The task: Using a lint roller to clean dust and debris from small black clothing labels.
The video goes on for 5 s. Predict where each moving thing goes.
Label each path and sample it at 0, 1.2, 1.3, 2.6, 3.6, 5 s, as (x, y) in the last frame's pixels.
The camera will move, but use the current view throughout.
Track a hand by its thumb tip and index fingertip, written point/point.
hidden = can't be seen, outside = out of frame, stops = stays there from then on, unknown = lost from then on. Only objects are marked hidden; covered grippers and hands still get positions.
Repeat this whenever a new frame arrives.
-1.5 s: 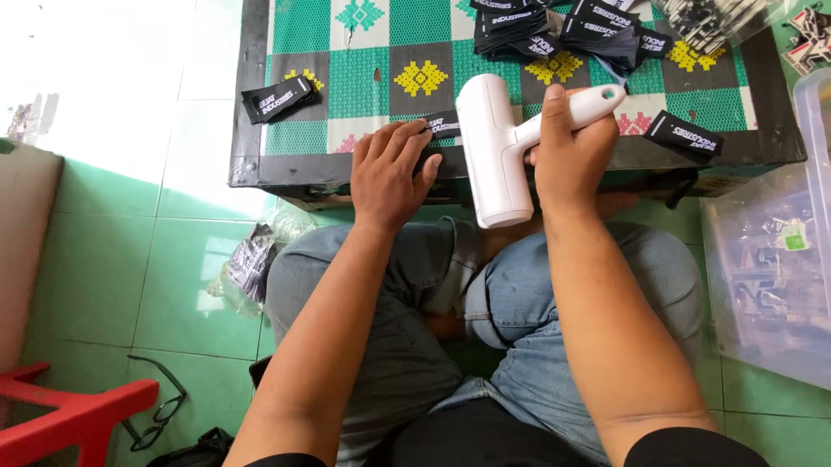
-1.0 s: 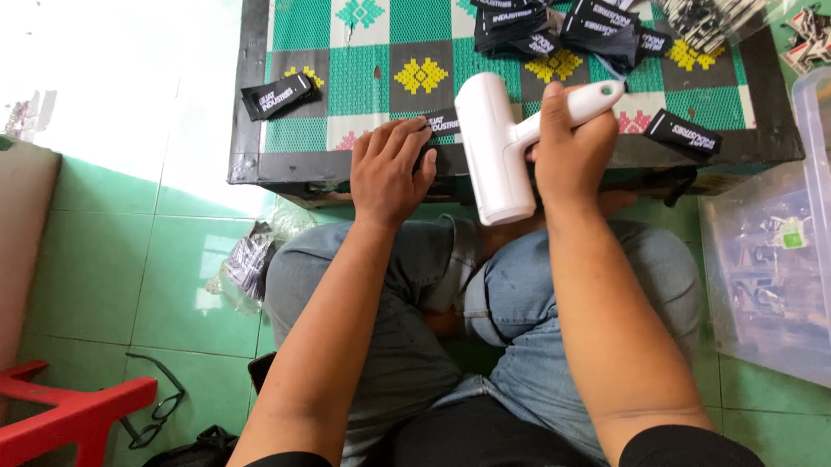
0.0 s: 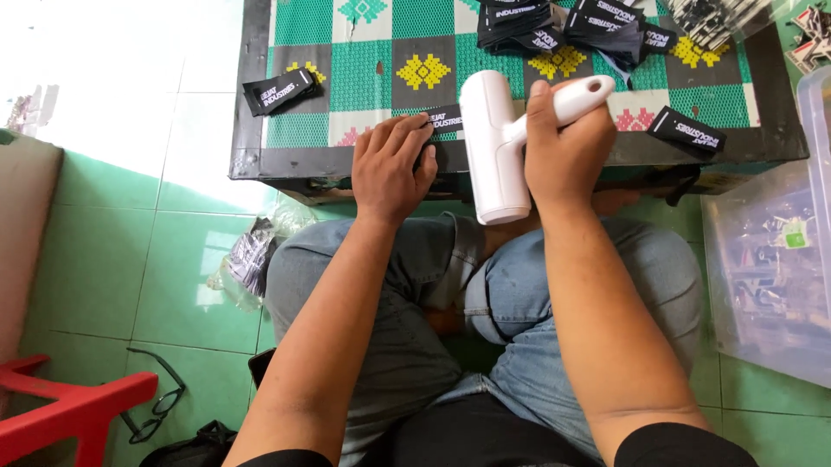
white lint roller: (506, 139) (487, 135) (482, 137) (525, 123) (502, 130) (516, 126)
left hand: (433, 147)/(430, 126) (429, 145)/(429, 128) (428, 145)/(428, 128) (431, 144)/(428, 128) (447, 154)/(418, 114) (448, 166)/(431, 132)
right hand: (541, 84)/(545, 96) (530, 79)/(537, 92) (518, 83)/(523, 96) (576, 66)/(585, 76) (555, 80)/(558, 89) (542, 61)/(547, 74)

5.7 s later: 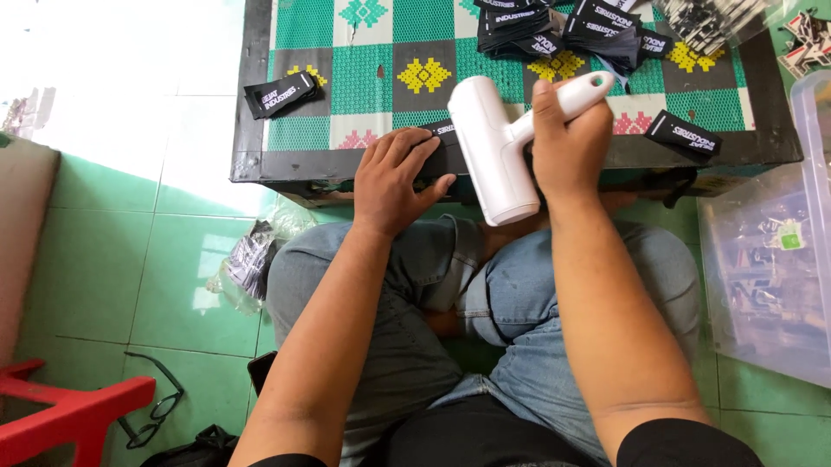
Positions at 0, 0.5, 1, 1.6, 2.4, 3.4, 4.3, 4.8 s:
white lint roller: (506, 141) (492, 151) (516, 144) (497, 150) (545, 126) (489, 155) (505, 149) (490, 148)
black clothing label with white back: (441, 130) (432, 132) (444, 129) (434, 132) (449, 170) (427, 141) (439, 134) (430, 136)
left hand: (454, 174)/(436, 139) (454, 175)/(436, 140) (453, 175)/(436, 139) (452, 175)/(436, 142) (437, 181)/(436, 173) (442, 168)/(430, 142) stops
right hand: (542, 82)/(547, 94) (526, 96)/(528, 108) (552, 84)/(557, 95) (533, 95)/(536, 106) (612, 69)/(610, 83) (529, 101)/(535, 110) (548, 91)/(551, 98) (534, 88)/(529, 109)

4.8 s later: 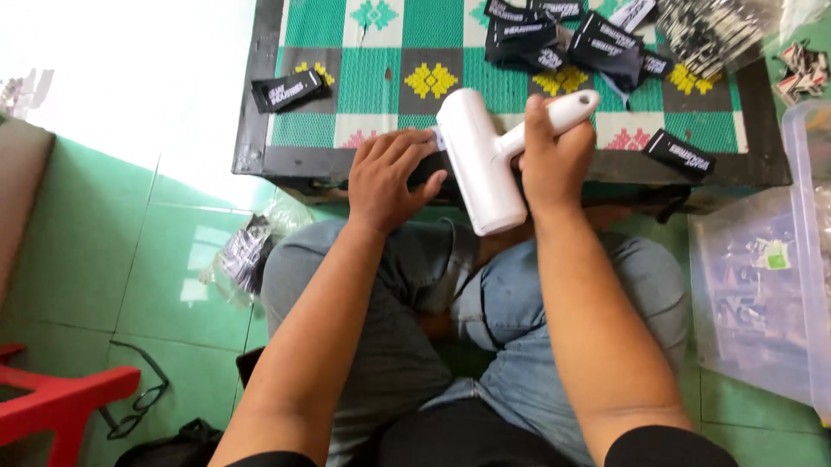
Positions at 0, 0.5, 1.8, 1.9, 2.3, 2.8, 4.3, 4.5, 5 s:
white lint roller: (493, 153) (490, 152) (528, 136) (519, 140) (494, 152) (495, 145) (490, 156) (515, 148) (500, 155)
left hand: (447, 174)/(435, 147) (443, 171)/(432, 147) (449, 171)/(426, 123) (449, 176)/(431, 134) (449, 179)/(439, 143) stops
right hand: (539, 97)/(533, 116) (534, 93)/(528, 110) (596, 88)/(581, 100) (585, 88)/(570, 104) (543, 100)/(535, 113) (545, 86)/(540, 102) (525, 101)/(525, 116) (552, 93)/(553, 107) (533, 101)/(535, 113)

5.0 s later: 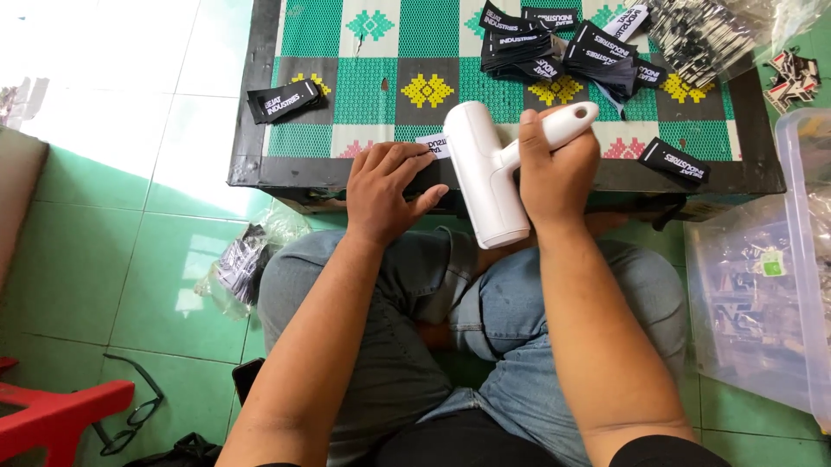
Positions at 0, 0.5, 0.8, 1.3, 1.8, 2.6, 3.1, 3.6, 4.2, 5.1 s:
white lint roller: (497, 166) (494, 165) (507, 160) (504, 162) (489, 166) (508, 162) (564, 125) (628, 113) (592, 119) (624, 117)
black clothing label with white back: (435, 147) (433, 147) (439, 145) (437, 145) (430, 146) (437, 145) (444, 143) (441, 169) (431, 176) (283, 102)
left hand: (446, 184)/(432, 156) (446, 184)/(432, 157) (445, 183)/(432, 157) (444, 182)/(431, 158) (445, 183)/(433, 157) (443, 179)/(432, 157) (443, 180)/(432, 154) (435, 185)/(430, 174) (413, 170)/(412, 172) (450, 66)/(433, 53)
right hand: (530, 113)/(532, 124) (528, 113)/(528, 124) (543, 106)/(545, 118) (538, 106)/(541, 119) (532, 110)/(529, 125) (555, 107)/(551, 121) (637, 98)/(604, 118) (627, 109)/(624, 115) (632, 100)/(616, 129) (685, 102)/(639, 136)

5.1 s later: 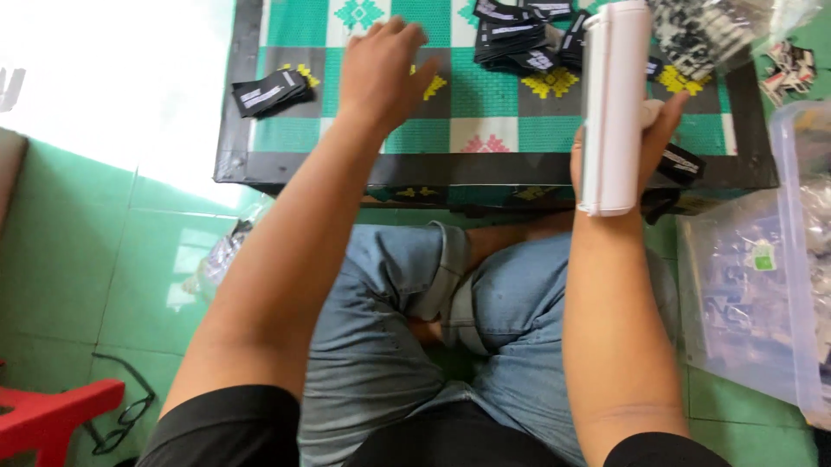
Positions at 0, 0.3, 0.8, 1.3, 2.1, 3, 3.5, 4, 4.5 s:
white lint roller: (617, 110) (598, 115) (589, 116) (555, 124) (484, 156) (480, 160) (511, 150) (488, 161) (479, 162)
black clothing label: hidden (496, 13) (441, 61) (449, 121) (427, 138) (421, 140) (442, 137) (429, 141) (423, 139)
left hand: (440, 56)/(422, 42) (484, 3)/outside (431, 55)/(416, 31) (443, 158)/(446, 127) (434, 167)/(429, 149) stops
right hand: (679, 95)/(633, 130) (672, 94)/(626, 111) (666, 92)/(616, 102) (644, 88)/(602, 103) (533, 98)/(524, 116) (529, 97)/(523, 119) (553, 90)/(559, 103) (519, 105)/(527, 115) (516, 104)/(520, 118)

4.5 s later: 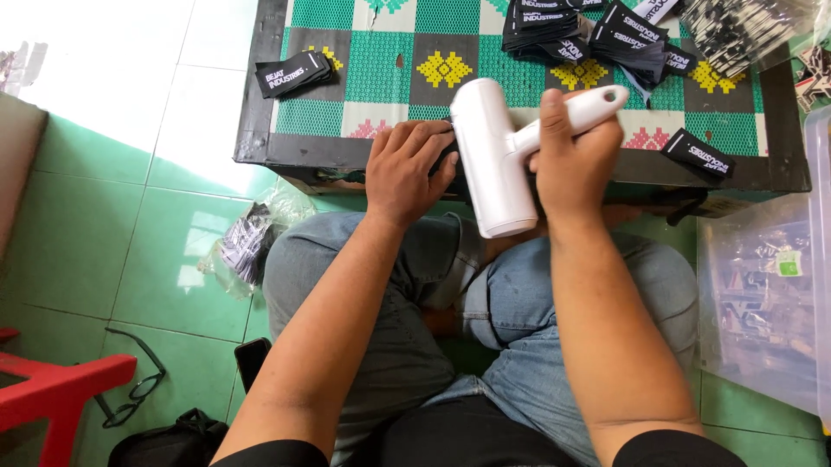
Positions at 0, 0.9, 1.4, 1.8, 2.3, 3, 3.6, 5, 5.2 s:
white lint roller: (506, 150) (505, 155) (517, 146) (522, 148) (505, 150) (502, 149) (518, 148) (558, 132) (556, 134)
right hand: (551, 91)/(552, 107) (559, 99)/(551, 113) (586, 92)/(581, 104) (578, 90)/(578, 104) (558, 95)/(556, 109) (554, 93)/(552, 109) (579, 90)/(577, 103) (646, 80)/(626, 104) (644, 83)/(621, 103)

